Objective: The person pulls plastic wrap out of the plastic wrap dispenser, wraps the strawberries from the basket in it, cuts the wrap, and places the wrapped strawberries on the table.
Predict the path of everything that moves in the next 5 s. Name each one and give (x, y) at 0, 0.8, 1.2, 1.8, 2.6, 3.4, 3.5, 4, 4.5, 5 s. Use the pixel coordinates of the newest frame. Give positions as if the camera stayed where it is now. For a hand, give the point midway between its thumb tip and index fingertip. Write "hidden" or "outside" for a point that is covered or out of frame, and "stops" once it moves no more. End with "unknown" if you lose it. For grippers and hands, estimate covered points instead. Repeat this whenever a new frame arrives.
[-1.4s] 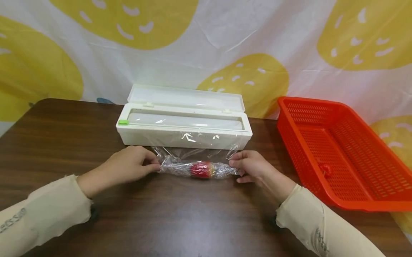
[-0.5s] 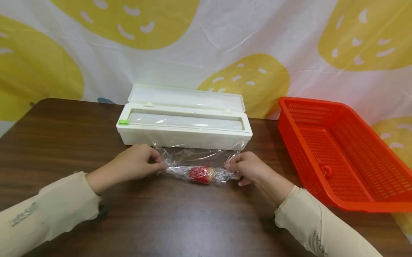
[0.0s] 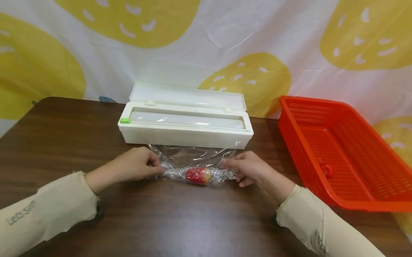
red and yellow strawberry: hidden (200, 168) (201, 166) (199, 168) (207, 172) (205, 170) (204, 167) (208, 155) (207, 164) (209, 166)
clear plastic wrap sheet: hidden (198, 163) (201, 162) (194, 168) (203, 164) (205, 156) (205, 157) (208, 154) (207, 163) (215, 166)

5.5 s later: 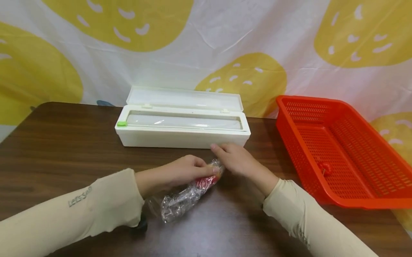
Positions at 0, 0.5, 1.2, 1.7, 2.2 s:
red and yellow strawberry: (208, 179) (214, 193) (206, 171) (205, 177) (204, 155)
clear plastic wrap sheet: (190, 194) (206, 210) (198, 191) (201, 190) (199, 173)
left hand: (211, 173) (218, 186) (208, 162) (206, 165) (203, 151)
right hand: (208, 150) (203, 152) (213, 134) (208, 143) (208, 142)

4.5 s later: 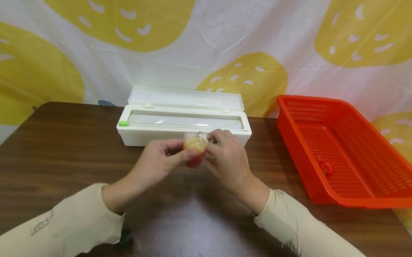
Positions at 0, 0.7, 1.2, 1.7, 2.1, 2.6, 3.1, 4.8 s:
red and yellow strawberry: (195, 151) (199, 161) (199, 164) (205, 176) (197, 174) (196, 182) (199, 188) (69, 156)
clear plastic wrap sheet: (196, 147) (199, 155) (201, 158) (207, 170) (200, 167) (199, 176) (199, 183) (72, 156)
left hand: (195, 148) (199, 159) (200, 165) (205, 178) (196, 167) (196, 183) (198, 186) (80, 152)
right hand: (198, 149) (204, 148) (201, 145) (198, 141) (207, 134) (199, 169) (197, 165) (194, 163)

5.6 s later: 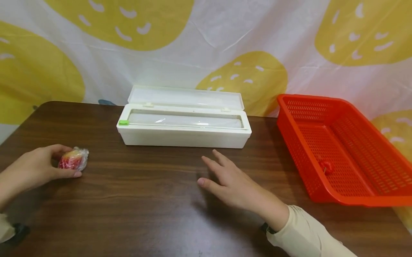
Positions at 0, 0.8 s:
left hand: (81, 158) (93, 135)
right hand: (198, 165) (216, 141)

